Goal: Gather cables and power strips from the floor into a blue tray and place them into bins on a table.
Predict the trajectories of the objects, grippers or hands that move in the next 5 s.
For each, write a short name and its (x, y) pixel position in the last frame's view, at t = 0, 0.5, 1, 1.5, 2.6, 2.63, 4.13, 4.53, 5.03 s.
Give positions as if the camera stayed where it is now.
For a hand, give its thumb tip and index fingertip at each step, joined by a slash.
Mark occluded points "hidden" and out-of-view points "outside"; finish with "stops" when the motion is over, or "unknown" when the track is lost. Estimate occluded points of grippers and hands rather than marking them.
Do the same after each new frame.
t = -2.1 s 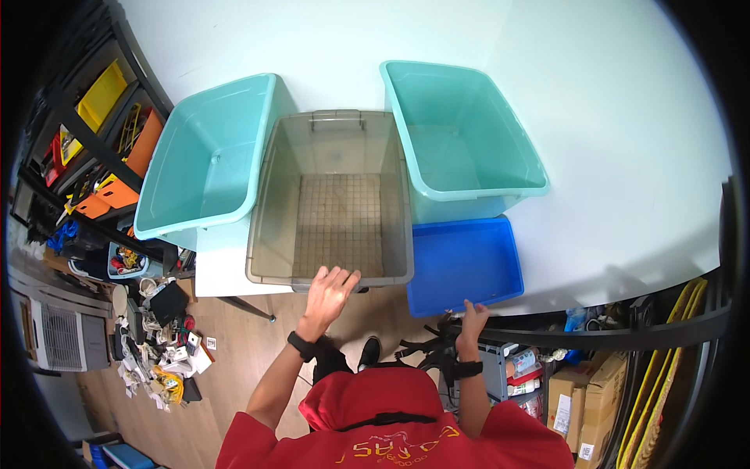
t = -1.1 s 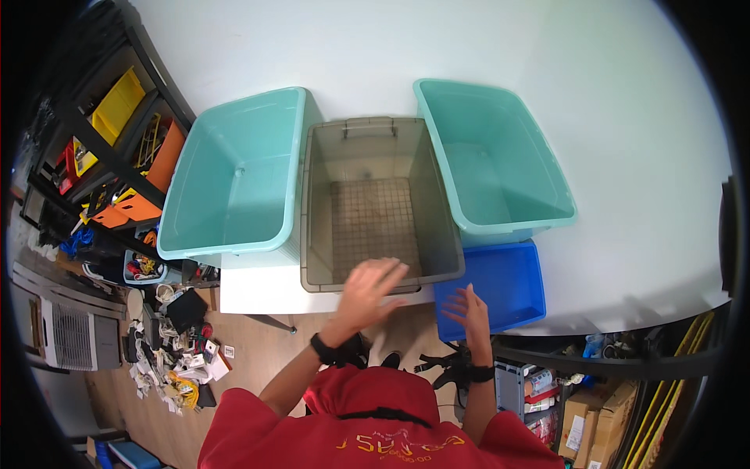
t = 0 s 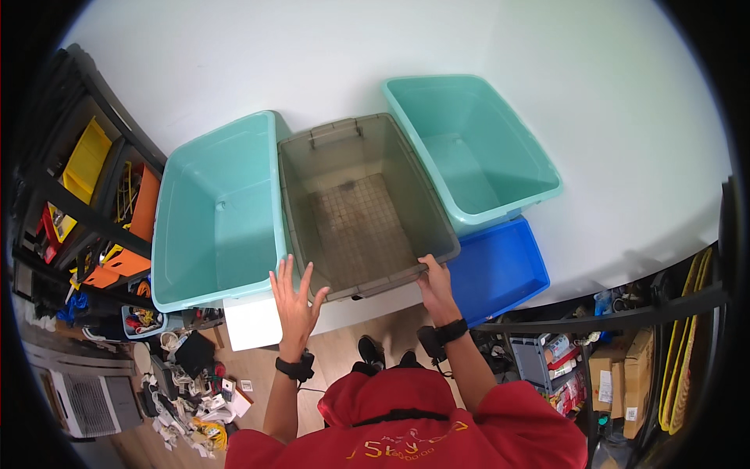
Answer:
translucent gray storage bin: (361, 209) (351, 171) (358, 185) stops
blue plastic tray: (495, 271) (495, 271) (495, 271) (493, 272) (379, 288) (380, 288) (389, 332) (347, 375) (291, 446)
left hand: (325, 288)/(310, 264) (341, 279)/(339, 258) (350, 270)/(330, 248) (401, 314)/(393, 318) (317, 312)/(308, 313) (316, 310)/(308, 313) (341, 394)/(340, 390) (329, 443)/(325, 439) outside
right hand: (422, 258)/(427, 253) (399, 211)/(409, 208) (426, 257)/(429, 245) (503, 301)/(509, 302) (434, 311)/(429, 315) (434, 311)/(429, 315) (453, 335)/(448, 324) (416, 348)/(412, 342) (338, 396)/(336, 394)

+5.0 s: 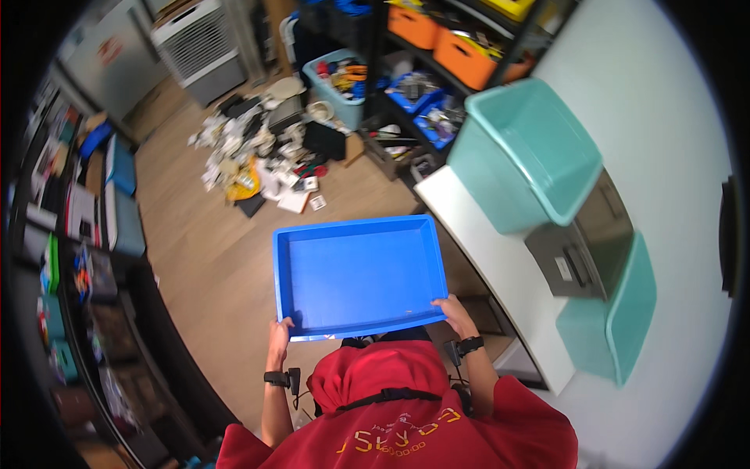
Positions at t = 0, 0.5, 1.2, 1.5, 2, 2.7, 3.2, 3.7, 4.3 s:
blue plastic tray: (360, 277) (298, 252) (229, 258) (212, 242) (211, 208) (210, 207) (239, 230) (252, 230) (266, 233)
left hand: (290, 321)/(290, 320) (262, 315)/(264, 319) (207, 320)/(209, 321) (188, 295)/(192, 297) (176, 250)/(181, 246) (177, 232)/(182, 226) (205, 251)/(205, 242) (225, 248)/(224, 243) (240, 242)/(240, 237)
right hand: (433, 302)/(429, 299) (377, 248)/(375, 247) (294, 242)/(297, 241) (275, 237)/(279, 237) (261, 212)/(271, 214) (247, 229)/(258, 232) (275, 248)/(285, 245) (283, 246)/(289, 242) (304, 253)/(308, 256)

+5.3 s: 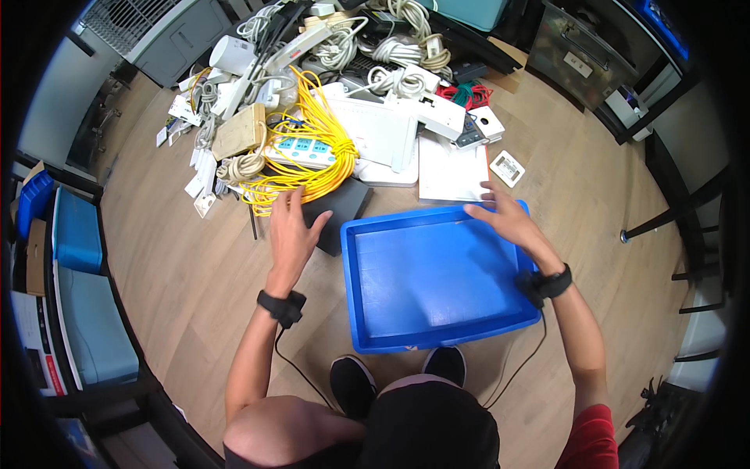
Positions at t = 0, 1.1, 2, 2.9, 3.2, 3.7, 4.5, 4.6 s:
coiled yellow cable: (309, 158) (292, 198) (320, 205) (433, 295) (427, 287) (434, 287) (437, 275) (436, 275)
flat white router: (377, 132) (363, 145) (493, 269) (490, 278) (480, 273) (467, 262) stops
left hand: (324, 216)/(301, 192) (283, 241)/(279, 228) (229, 247)/(223, 214) (394, 332)/(406, 329) (393, 331)/(406, 327) (428, 344)/(439, 333) (436, 336)/(443, 291) (437, 335)/(443, 290)
right hand: (466, 210)/(485, 185) (385, 158)/(402, 148) (534, 284)/(531, 274) (524, 276)/(519, 279) (511, 266)/(513, 267) (502, 233)/(508, 229) (506, 248)/(498, 230) (507, 247)/(500, 230)

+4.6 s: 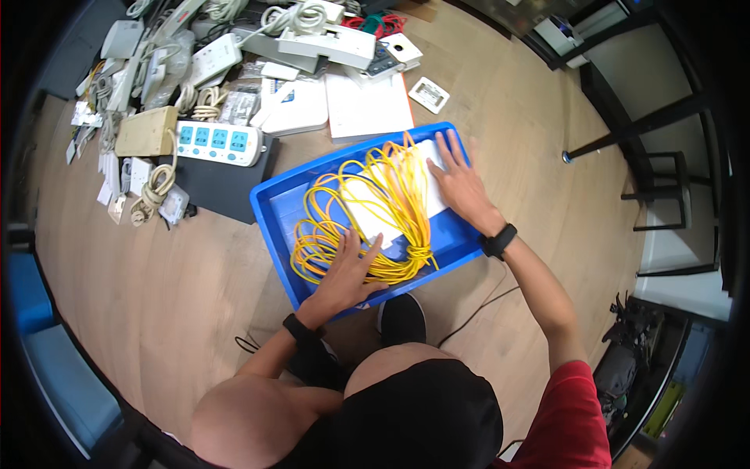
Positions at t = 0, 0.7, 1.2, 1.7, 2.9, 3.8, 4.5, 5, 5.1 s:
coiled yellow cable: (366, 218) (389, 172) stops
flat white router: (396, 193) (406, 179) stops
white power strip with teal sockets: (217, 142) (217, 142) (223, 140) (294, 163) (418, 232) (422, 246) stops
boxy white socket housing: (328, 43) (328, 43) (328, 43) (328, 43) (328, 43) (321, 47) (364, 142) (416, 236) (415, 244)
gray-backed white power strip with coiled cord: (216, 59) (216, 59) (216, 59) (216, 59) (216, 59) (213, 64) (246, 102) (307, 172) (310, 183)
left hand: (383, 285)/(378, 234) (228, 177)/(227, 128) (232, 167)/(225, 118) (309, 206)/(314, 153) (326, 261)/(340, 239) (285, 45)/(274, 17) (277, 147)/(292, 117) (336, 257)/(339, 239) (341, 273)/(342, 259)
right hand: (442, 177)/(430, 160) (365, 153)/(355, 110) (342, 196)/(339, 151) (328, 195)/(338, 163) (445, 191)/(447, 180) (340, 74)/(360, 35) (400, 181)/(411, 121) (448, 261)/(446, 203) (449, 264)/(439, 210)

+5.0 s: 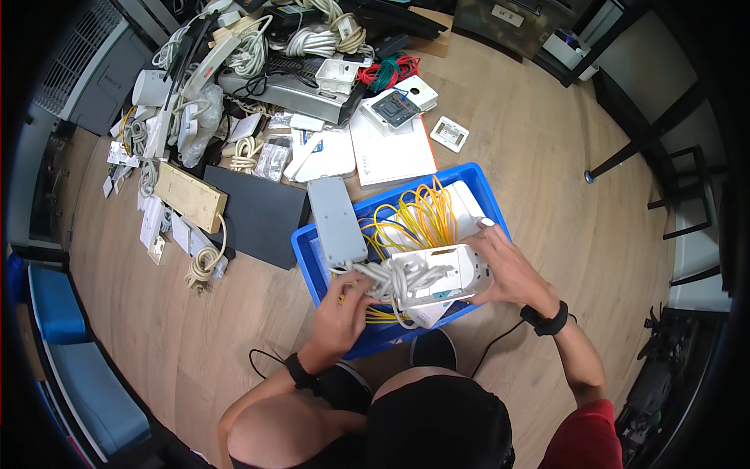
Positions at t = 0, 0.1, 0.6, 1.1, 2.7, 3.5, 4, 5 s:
boxy white socket housing: (439, 276) (440, 283) (411, 276) (390, 284) (398, 278) stops
gray-backed white power strip with coiled cord: (336, 222) (340, 232) (337, 244) (364, 241) (370, 233) (370, 233) (370, 233) hidden
white router with antenna: (322, 155) (322, 155) (322, 155) (322, 155) (323, 155) (316, 185) (339, 278) (350, 271)
white and orange product box: (393, 148) (393, 148) (393, 148) (393, 148) (389, 144) (417, 152) (478, 233) (442, 241)
left hand: (368, 297)/(369, 281) (373, 312)/(372, 299) (339, 249)/(306, 226) (369, 266)/(359, 224) (321, 168)/(303, 171) (292, 189)/(294, 194) (310, 318)/(312, 306) (328, 293)/(309, 282)
right hand: (473, 296)/(467, 243) (474, 299)/(462, 249) (460, 274)/(418, 242) (438, 270)/(392, 238) (398, 154)/(404, 154) (456, 144)/(448, 158) (528, 229)/(517, 226) (484, 236)/(500, 211)

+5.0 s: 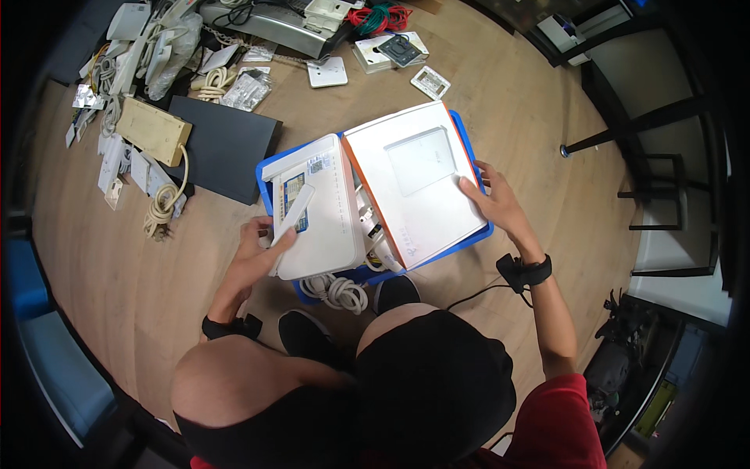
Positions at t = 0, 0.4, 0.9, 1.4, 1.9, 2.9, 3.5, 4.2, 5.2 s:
blue plastic tray: (375, 206) (375, 205) (371, 198) (371, 205) (510, 212) hidden hidden hidden hidden
white router with antenna: (316, 210) (312, 212) (316, 219) (310, 230) (96, 402) hidden hidden hidden hidden
white and orange product box: (417, 183) (415, 185) (419, 197) (427, 199) (586, 228) hidden hidden hidden hidden
left hand: (293, 231)/(272, 221) (284, 223)/(276, 227) (291, 232)/(281, 228) (282, 254)/(268, 243) unknown
right hand: (460, 183)/(476, 164) (461, 182)/(464, 169) (465, 179)/(475, 164) (481, 179)/(489, 158) (692, 214)/(642, 150) unknown

